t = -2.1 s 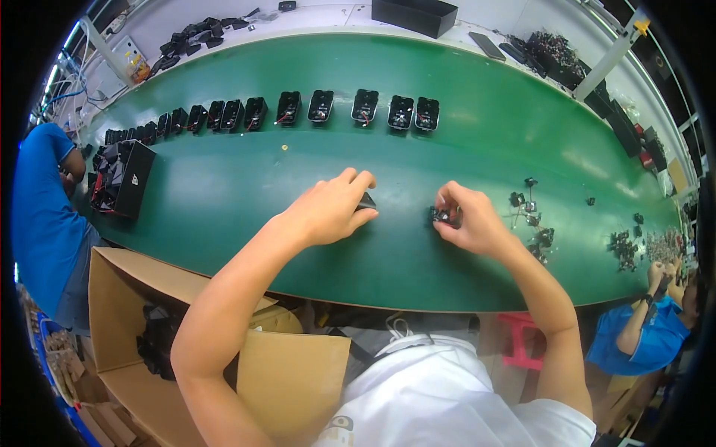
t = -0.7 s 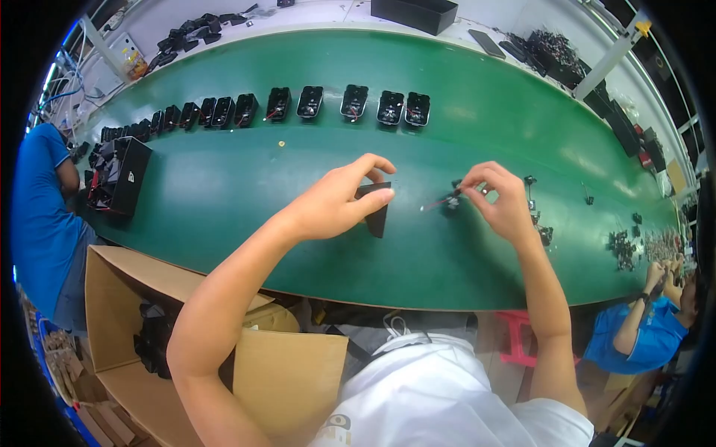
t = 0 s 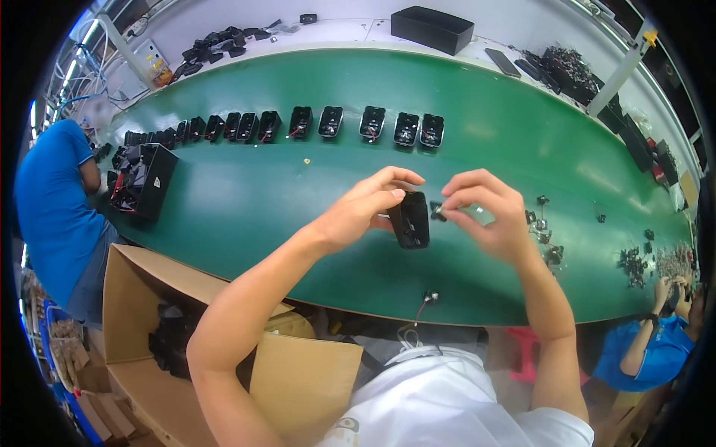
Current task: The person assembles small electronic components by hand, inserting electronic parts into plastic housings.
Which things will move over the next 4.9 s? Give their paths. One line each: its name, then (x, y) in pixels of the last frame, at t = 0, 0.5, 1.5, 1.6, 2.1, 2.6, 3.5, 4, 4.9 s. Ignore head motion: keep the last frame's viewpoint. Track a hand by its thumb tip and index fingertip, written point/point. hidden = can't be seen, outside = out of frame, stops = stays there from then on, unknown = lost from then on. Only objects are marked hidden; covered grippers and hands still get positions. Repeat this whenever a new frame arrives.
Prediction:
black plastic housing: (411, 219) (411, 219) (436, 184) (474, 140) (470, 133) stops
small wired electronic part: (439, 211) (415, 229) hidden hidden hidden hidden hidden hidden hidden
bunch of black plastic housings: hidden hidden hidden hidden hidden hidden (199, 321) (214, 327) (208, 324)
left hand: (403, 194)/(419, 182) (407, 190)/(420, 175) (407, 218)/(417, 165) (367, 214)/(374, 168) (188, 347)/(177, 340) (186, 431)/(183, 425) (185, 333)/(174, 346) (201, 327)/(196, 337) (196, 329)/(196, 333)
right hand: (449, 212)/(453, 203) (422, 236)/(426, 228) (455, 206)/(442, 185) (469, 162)/(477, 146) (482, 149)/(476, 127) (247, 375)/(218, 360) (196, 294)/(206, 264) (203, 316)/(210, 291) (202, 321)/(223, 302)

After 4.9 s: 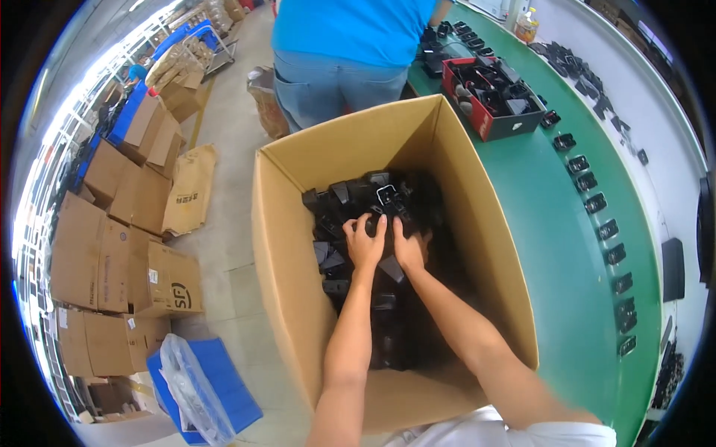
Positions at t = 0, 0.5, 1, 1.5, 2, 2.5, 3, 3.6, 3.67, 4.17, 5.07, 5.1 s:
bunch of black plastic housings: (388, 223) (385, 221) (402, 159) (561, 219) (548, 230) (558, 272) stops
left hand: (384, 219)/(370, 214) (384, 212)/(372, 211) (399, 129)/(382, 135) (582, 187)/(553, 175) (548, 215)/(553, 180) (369, 221)/(350, 206) (355, 257)/(326, 236) (364, 251)/(339, 238) (365, 250)/(339, 239) (374, 252)/(342, 238) (381, 235)/(373, 243) (364, 234)/(359, 244)
right hand: (396, 221)/(414, 225) (393, 213)/(407, 214) (420, 130)/(422, 141) (583, 189)/(561, 189) (565, 222)/(566, 218) (588, 221)/(589, 205) (415, 251)/(444, 236) (412, 258)/(433, 235) (413, 258)/(435, 234) (416, 252)/(434, 237) (395, 242)/(394, 256) (381, 242)/(379, 256)

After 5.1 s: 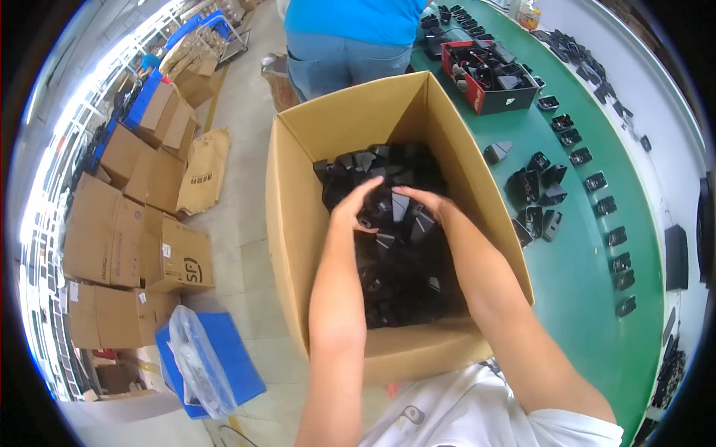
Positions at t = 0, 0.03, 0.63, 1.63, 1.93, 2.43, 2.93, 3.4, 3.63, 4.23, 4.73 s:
bunch of black plastic housings: (394, 212) (384, 209) (508, 115) (517, 175) stops
bunch of black plastic housings: hidden hidden hidden (418, 251) (390, 250) (397, 258) (398, 258) (400, 259) (404, 247) (401, 181) (532, 130)
left hand: (383, 175)/(377, 189) (367, 173)/(365, 189) (517, 80)/(509, 80) (388, 163)/(373, 159) (362, 236)/(342, 234) (385, 247)/(363, 249) (384, 241)/(351, 252) (397, 226)/(376, 247) (397, 223)/(395, 244) (390, 144)/(395, 166) (536, 95)/(522, 120)
right hand: (398, 187)/(398, 203) (384, 186)/(384, 202) (504, 89)/(496, 96) (440, 170)/(449, 161) (409, 229)/(428, 221) (417, 241)/(439, 237) (419, 237)/(434, 243) (415, 229)/(420, 245) (406, 217)/(403, 234) (400, 142)/(392, 169) (556, 98)/(530, 119)

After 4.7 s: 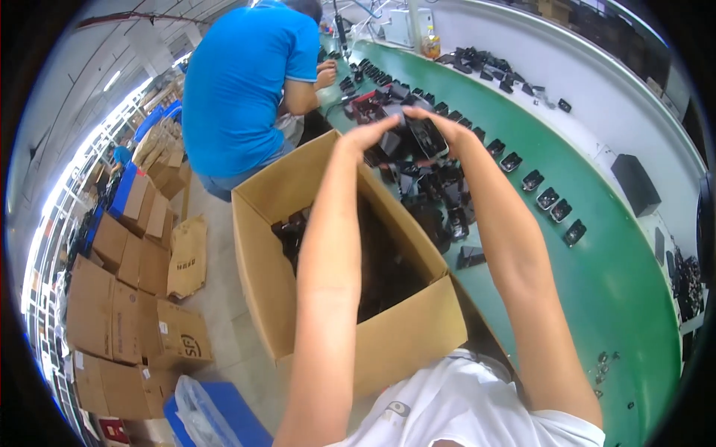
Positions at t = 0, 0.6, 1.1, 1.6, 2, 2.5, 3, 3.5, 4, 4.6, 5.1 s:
small wired electronic part: (525, 357) (525, 357) (525, 357) (525, 357) (525, 357) (556, 350) (570, 338) (560, 330) hidden hidden hidden
bunch of black plastic housings: (407, 140) (447, 177) (456, 184) stops
black plastic housing: (471, 257) (471, 257) (457, 282) (549, 313) (548, 315) (552, 314) (568, 329) (571, 323) (564, 311) (560, 311) (584, 306)
left hand: (397, 115)/(400, 137) (442, 176)/(419, 155) (438, 162)/(430, 142) (536, 340)/(572, 315) (555, 334)/(567, 303) (564, 315)/(566, 310) (572, 326)/(577, 320) (571, 321)/(575, 315) (564, 299)/(566, 293) (558, 290)/(563, 288) (546, 298)/(551, 284)
right hand: (406, 109)/(400, 132) (441, 168)/(449, 164) (464, 310)/(462, 289) (557, 314)/(555, 312) (535, 378)/(550, 363) (555, 356)/(566, 343) (563, 351)/(570, 348) (557, 339)/(565, 337) (553, 323)/(559, 325) (541, 326)/(555, 324) (555, 316)/(568, 309)

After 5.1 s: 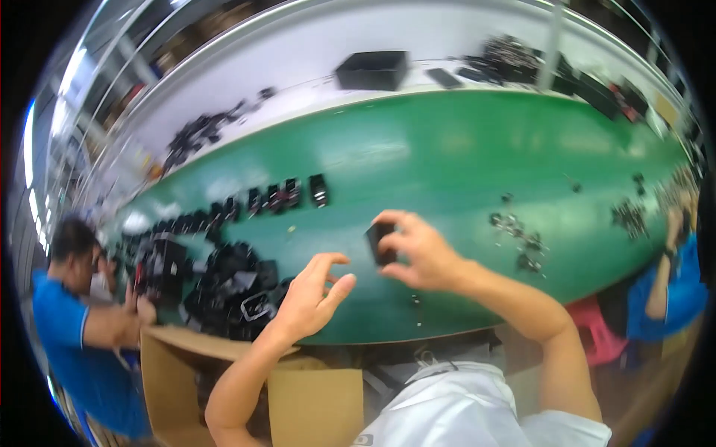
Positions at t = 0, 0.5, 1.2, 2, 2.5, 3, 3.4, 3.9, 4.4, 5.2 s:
black plastic housing: (383, 242) (337, 186) (318, 191) stops
black plastic housing: hidden (306, 320) (392, 274) (399, 272) (396, 270) (394, 269) (391, 268) (394, 271) (389, 268) (385, 259)
small wired electronic part: (416, 298) (416, 298) (418, 286) (410, 279) (412, 283) (411, 272) (403, 278) (398, 282) hidden hidden
left hand: (349, 279)/(343, 261) (315, 341)/(298, 309) (391, 304)/(381, 269) (404, 297)/(399, 252) (406, 296)/(401, 249) (404, 286)/(407, 252) (369, 237)/(409, 276) (377, 240)/(402, 281) (372, 234)/(394, 285) (372, 220)/(403, 270)
right hand: (385, 271)/(385, 252) (342, 204)/(343, 187) (428, 292)/(423, 286) (419, 281)/(417, 272) (413, 290)/(418, 283) (418, 275)/(418, 269) (419, 279)/(416, 271) (422, 290)/(411, 280) (411, 282)/(406, 277) (406, 265)/(405, 258)

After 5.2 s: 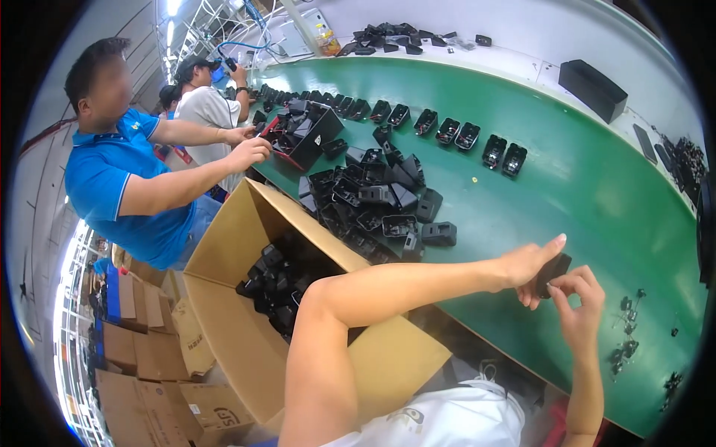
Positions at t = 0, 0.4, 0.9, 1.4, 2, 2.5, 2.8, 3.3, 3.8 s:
black plastic housing: (552, 274) (551, 271) (558, 266) (554, 274) (564, 263) (565, 266) (539, 169) (530, 162) (530, 162)
black plastic housing: (439, 234) (439, 234) (439, 234) (439, 234) (439, 234) (439, 234) (449, 234) (466, 235) (562, 299)
left hand: (559, 228)/(544, 290) (562, 229)/(546, 289) (553, 220)/(560, 270) (554, 232)/(550, 275) (567, 243)/(553, 274) (569, 248)/(557, 274) (473, 241)/(472, 206) (449, 248)/(469, 224) (546, 311)/(564, 288)
right hand: (553, 289)/(558, 284) (555, 281)/(559, 278) (537, 295)/(553, 275) (535, 303)/(548, 281) (552, 294)/(557, 275) (550, 300)/(557, 274) (528, 187)/(535, 177) (600, 251)/(603, 234) (618, 310)/(624, 302)

